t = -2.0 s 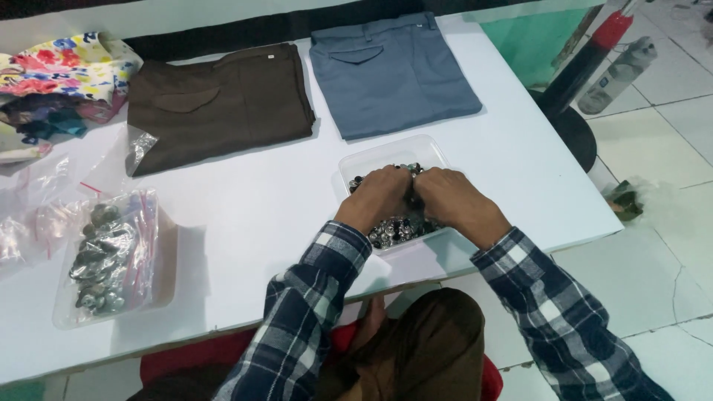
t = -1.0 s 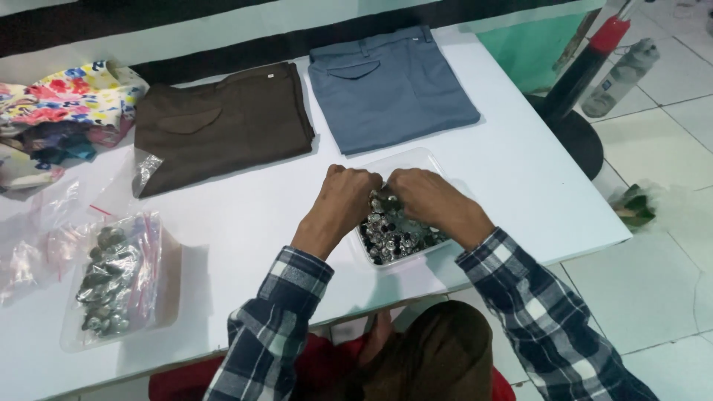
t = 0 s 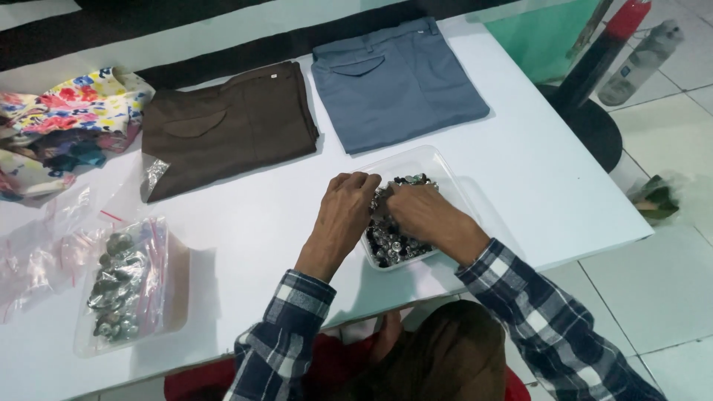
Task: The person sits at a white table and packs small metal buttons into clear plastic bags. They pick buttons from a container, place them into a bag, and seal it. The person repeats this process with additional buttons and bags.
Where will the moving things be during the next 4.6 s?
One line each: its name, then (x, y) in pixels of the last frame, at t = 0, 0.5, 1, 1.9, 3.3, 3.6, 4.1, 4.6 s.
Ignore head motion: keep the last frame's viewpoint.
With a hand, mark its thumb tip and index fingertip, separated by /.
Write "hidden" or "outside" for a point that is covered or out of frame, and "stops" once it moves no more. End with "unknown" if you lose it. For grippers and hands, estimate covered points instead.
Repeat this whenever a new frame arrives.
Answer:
left hand: (362, 201)/(379, 185) (358, 199)/(377, 181) (358, 198)/(377, 180) (364, 201)/(376, 188) (375, 200)/(384, 192) (372, 201)/(383, 191) (383, 198)/(383, 180) (382, 200)/(388, 191)
right hand: (405, 215)/(399, 215) (409, 204)/(404, 202) (422, 211)/(410, 215) (392, 216)/(396, 222) (395, 222)/(392, 218) (393, 226)/(395, 224) (392, 189)/(388, 182) (395, 191)/(393, 186)

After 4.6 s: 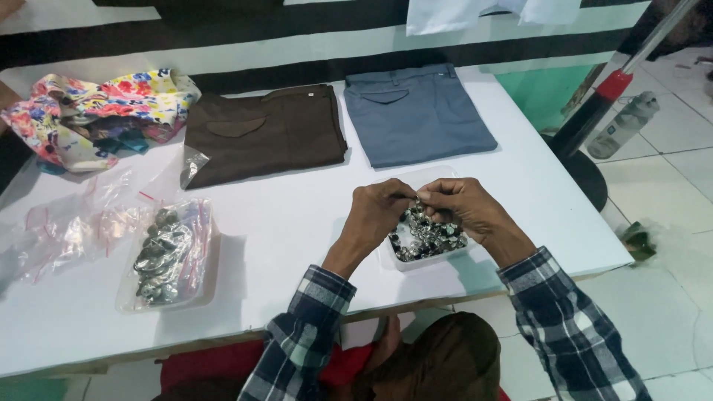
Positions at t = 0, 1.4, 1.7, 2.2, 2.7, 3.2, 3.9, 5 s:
dark round metal button: (417, 196) (390, 194) (395, 193) (394, 192) (394, 193) (394, 193) (400, 197) (311, 223)
dark round metal button: hidden hidden hidden hidden hidden hidden (406, 196) (318, 221)
left hand: (409, 203)/(415, 195) (390, 194)/(392, 187) (396, 193)/(399, 187) (397, 191)/(395, 185) (396, 192)/(394, 186) (397, 193)/(394, 186) (403, 199)/(404, 187) (308, 228)/(307, 219)
right hand: (420, 197)/(417, 194) (413, 210)/(411, 214) (404, 217)/(403, 223) (397, 227)/(393, 227) (418, 209)/(413, 212) (394, 233)/(392, 236) (411, 200)/(405, 196) (321, 224)/(312, 215)

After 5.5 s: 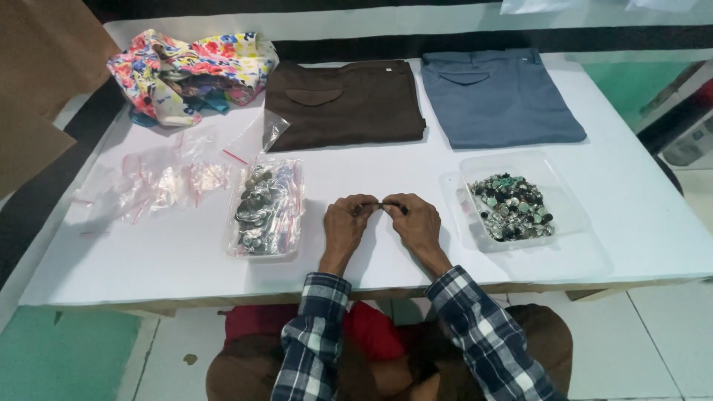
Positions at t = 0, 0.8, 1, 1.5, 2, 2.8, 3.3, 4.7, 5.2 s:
left hand: (372, 207)/(376, 201) (440, 190)/(441, 182) (486, 203)/(496, 200) (479, 198)/(485, 188) (488, 186)/(494, 174) (505, 210)/(505, 212) (507, 213)/(512, 213) (511, 222)/(519, 215) (503, 206)/(513, 206)
right hand: (388, 207)/(386, 200) (479, 199)/(478, 184) (526, 212)/(512, 204) (506, 205)/(504, 209) (492, 212)/(490, 213) (560, 190)/(544, 188) (566, 187)/(555, 177) (557, 194)/(544, 189) (555, 219)/(535, 216)

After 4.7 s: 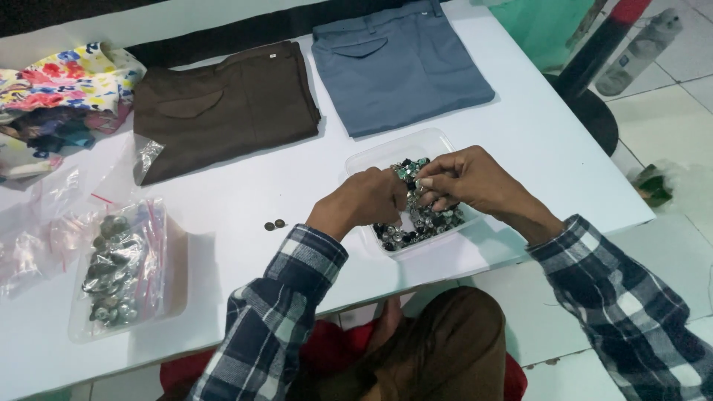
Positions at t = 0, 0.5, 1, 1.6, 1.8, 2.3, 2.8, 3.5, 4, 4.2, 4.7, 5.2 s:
left hand: (394, 220)/(404, 209) (386, 202)/(399, 199) (385, 205)/(389, 202) (382, 182)/(395, 184) (374, 175)/(391, 170) (372, 185)/(384, 180) (386, 200)/(388, 195) (376, 192)/(384, 186) (371, 180)/(387, 171) (371, 180)/(382, 175) stops
right hand: (424, 186)/(415, 180) (430, 212)/(413, 211) (419, 206)/(409, 206) (413, 192)/(398, 189) (393, 218)/(379, 207) (395, 205)/(392, 199) (408, 183)/(398, 178) (413, 195)/(410, 193) (395, 204)/(400, 203) (395, 205)/(402, 204) (405, 189)/(399, 192) (416, 197)/(395, 195)

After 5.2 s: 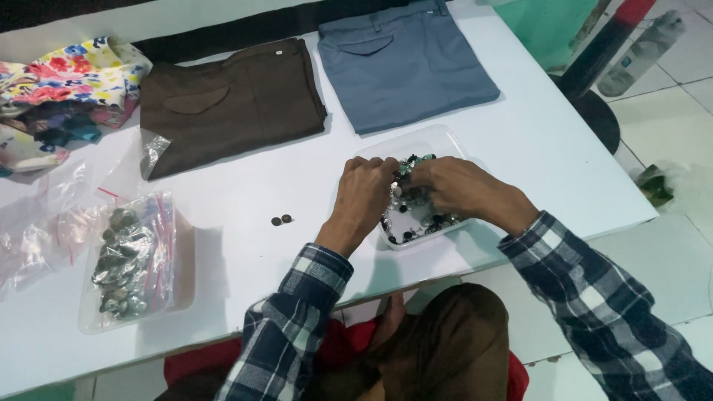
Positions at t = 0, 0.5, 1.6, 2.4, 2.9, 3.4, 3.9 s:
left hand: (386, 178)/(396, 173) (385, 178)/(393, 171) (385, 172)/(392, 166) (384, 169)/(390, 159) (383, 173)/(392, 167) stops
right hand: (429, 191)/(407, 189) (414, 195)/(414, 195) (405, 230)/(400, 237) (424, 196)/(408, 199) (431, 227)/(409, 241) (396, 240)/(391, 230) (416, 193)/(404, 192)

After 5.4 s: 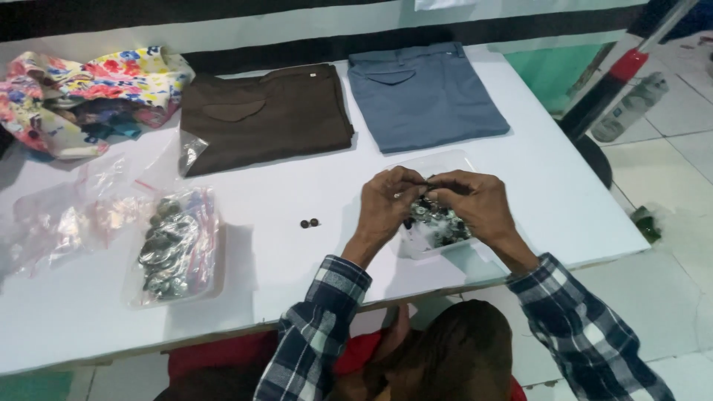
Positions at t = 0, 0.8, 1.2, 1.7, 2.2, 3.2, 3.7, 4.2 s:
dark round metal button: (423, 186) (302, 236) (303, 231) (303, 230) (302, 228) (308, 227) stops
dark round metal button: (431, 186) (314, 233) (315, 230) stops
left hand: (422, 189)/(422, 180) (298, 240)/(299, 235) (301, 237)/(300, 228) (297, 235)/(298, 227) (301, 236)/(296, 224) (419, 226)/(431, 218) (428, 221)/(433, 219) (446, 221)/(452, 218)
right hand: (431, 196)/(430, 180) (316, 234)/(315, 230) (316, 234)/(317, 221) (318, 234)/(319, 225) (318, 235)/(321, 223) (447, 236)/(446, 228) (459, 186)/(449, 187) (460, 180)/(452, 175)

